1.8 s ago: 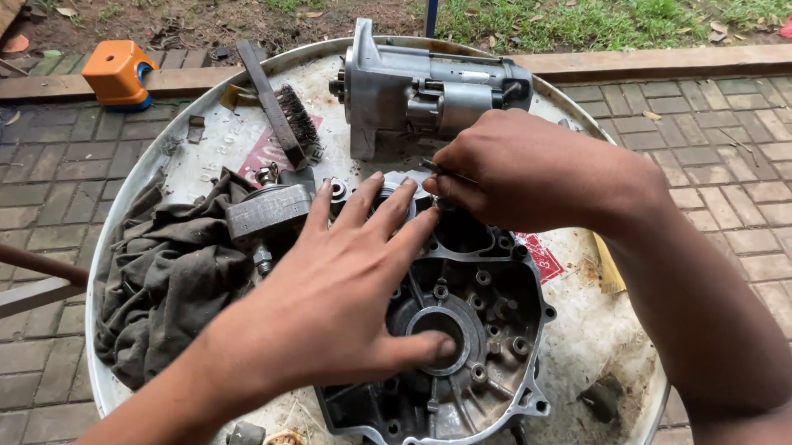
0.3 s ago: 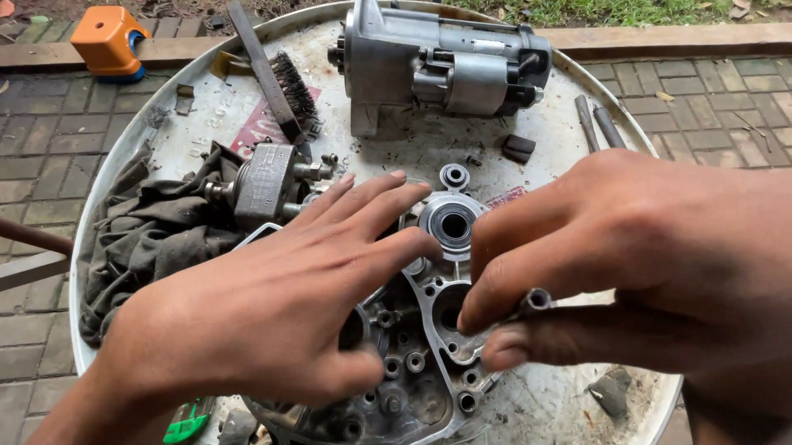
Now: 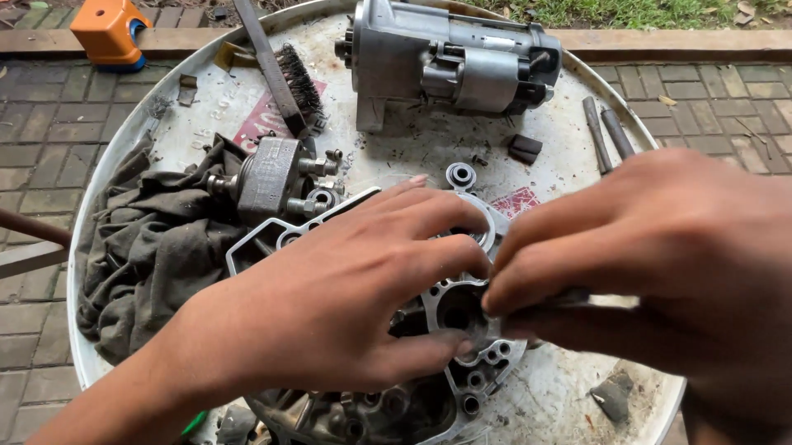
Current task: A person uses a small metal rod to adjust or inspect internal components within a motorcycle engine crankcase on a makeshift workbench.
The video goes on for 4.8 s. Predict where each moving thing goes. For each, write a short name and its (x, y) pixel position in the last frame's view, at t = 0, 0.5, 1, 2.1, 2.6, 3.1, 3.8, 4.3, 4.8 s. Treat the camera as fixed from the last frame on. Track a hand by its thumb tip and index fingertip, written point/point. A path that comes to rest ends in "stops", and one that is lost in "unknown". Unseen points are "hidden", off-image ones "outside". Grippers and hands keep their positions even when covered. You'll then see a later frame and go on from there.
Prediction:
small metal rod: (551, 300) (543, 344) (532, 307) (553, 353) (545, 380) (536, 343) (558, 357) (566, 357) (525, 320)
left hand: (482, 358)/(476, 289) (495, 337)/(461, 307) (484, 323)/(465, 301) (443, 312)/(458, 320) (435, 310)/(441, 323) (430, 306)/(418, 326) (439, 311)/(432, 327) (460, 344)/(451, 327) (480, 334)/(462, 317)
right hand: (500, 323)/(497, 311) (509, 353)/(490, 339) (507, 336)/(509, 326) (486, 364)/(500, 351) (478, 408)/(552, 383) (485, 364)/(538, 352) (493, 372)/(540, 363) (504, 378)/(568, 357) (496, 356)/(490, 337)

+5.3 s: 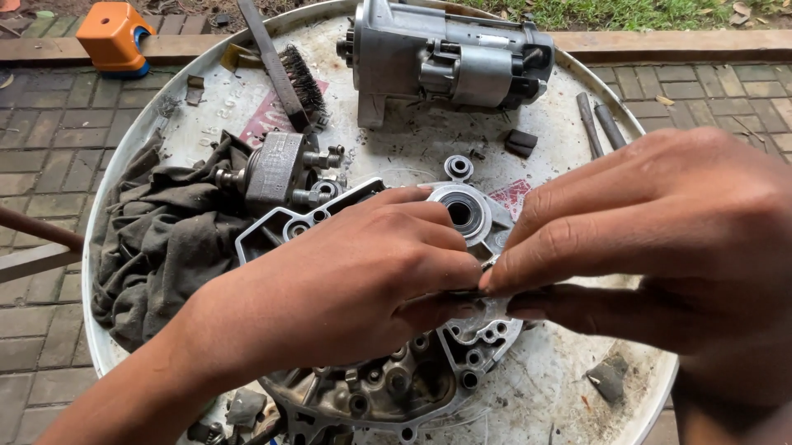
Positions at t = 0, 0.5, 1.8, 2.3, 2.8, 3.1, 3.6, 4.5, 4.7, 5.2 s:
small metal rod: (507, 295) (522, 299) (517, 297) (541, 369) (522, 286) (546, 300) (528, 300) (539, 326) (539, 320) (539, 317)
left hand: (472, 319)/(464, 306) (479, 298)/(466, 299) (466, 311)/(448, 311) (499, 326)/(467, 333) (447, 300)/(437, 315) (484, 300)/(449, 311) (480, 299)/(452, 312) (482, 288)/(454, 308) (469, 290)/(449, 311) (467, 313)/(447, 310)
right hand: (499, 317)/(484, 288) (494, 312)/(535, 283) (511, 327)/(550, 291) (482, 323)/(530, 286) (485, 317)/(524, 276) (493, 340)/(536, 297) (486, 327)/(521, 298) (502, 361)/(537, 324) (509, 350)/(543, 315) (517, 363)/(545, 327)

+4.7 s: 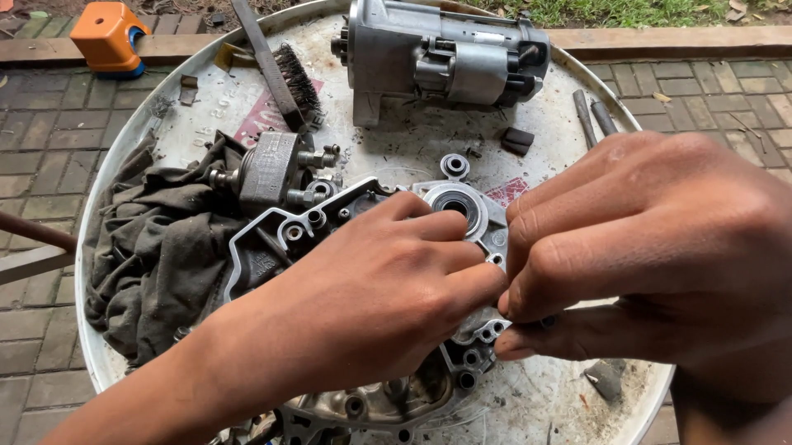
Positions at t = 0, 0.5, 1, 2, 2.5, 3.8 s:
small metal rod: (535, 320) (535, 317) (541, 346) (541, 297) (520, 317) (539, 263)
left hand: (466, 290)/(446, 311) (464, 313)/(444, 310) (505, 312)/(465, 315) (475, 281)/(446, 295) (503, 319)/(461, 315) (488, 291)/(478, 290)
right hand: (505, 351)/(539, 315) (512, 364)/(542, 327) (509, 371)/(535, 329) (536, 368)/(553, 322) (515, 367)/(549, 315) (498, 298)/(527, 286)

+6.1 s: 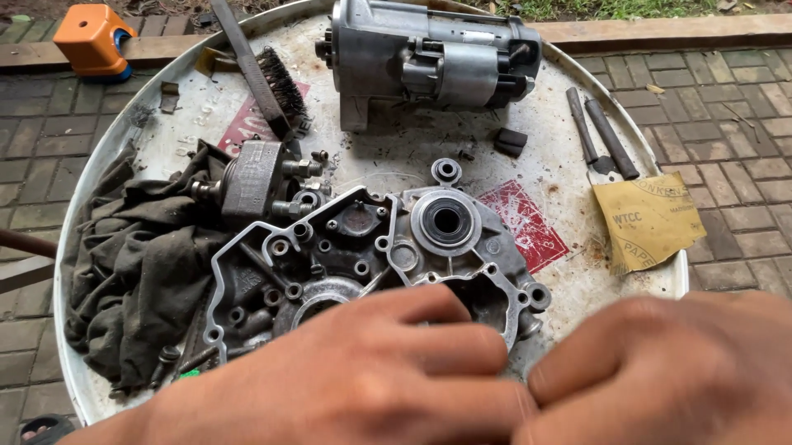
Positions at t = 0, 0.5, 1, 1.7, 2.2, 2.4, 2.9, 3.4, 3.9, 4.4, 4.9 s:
small metal rod: hidden hidden hidden hidden (464, 320) (499, 349) (512, 357) (549, 381) (526, 368) (505, 339) (575, 365)
left hand: outside (479, 339)/(444, 352) (453, 347)/(420, 344) (484, 317)/(453, 324) (454, 332)/(419, 311) (443, 355)/(418, 318) (422, 403)/(425, 312) (416, 398)/(422, 312) stops

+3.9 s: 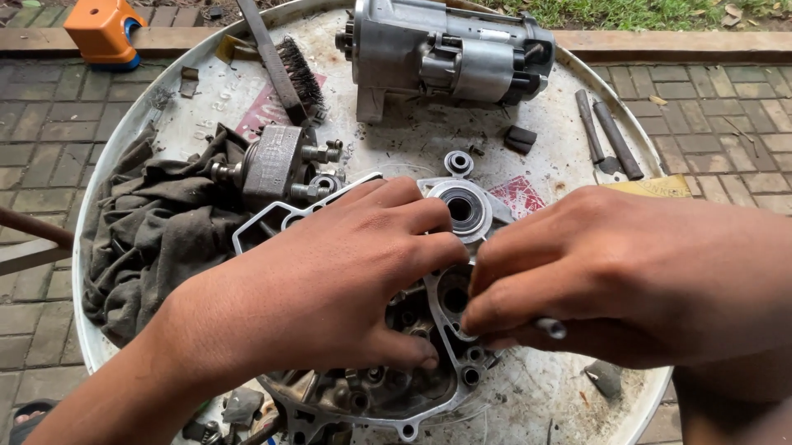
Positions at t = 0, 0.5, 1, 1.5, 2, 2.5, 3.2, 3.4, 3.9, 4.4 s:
small metal rod: (542, 325) (525, 296) (589, 319) (584, 307) (577, 315) (619, 322) (611, 414) (653, 366) (498, 255) (500, 310)
left hand: (429, 363)/(435, 286) (430, 360)/(435, 287) (428, 366)/(436, 283) (427, 365)/(439, 280) (429, 362)/(440, 279) (427, 362)/(440, 281) (425, 359)/(444, 275) (423, 362)/(441, 277) (433, 375)/(435, 287) (423, 341)/(437, 277)
right hand: (518, 329)/(480, 339) (514, 332)/(484, 337) (512, 362)/(495, 355) (505, 356)/(496, 348) (503, 346)/(503, 339) (529, 388)/(530, 371) (549, 422)/(569, 400) (524, 372)/(545, 360) (460, 304)/(491, 291) (464, 347)/(471, 338)

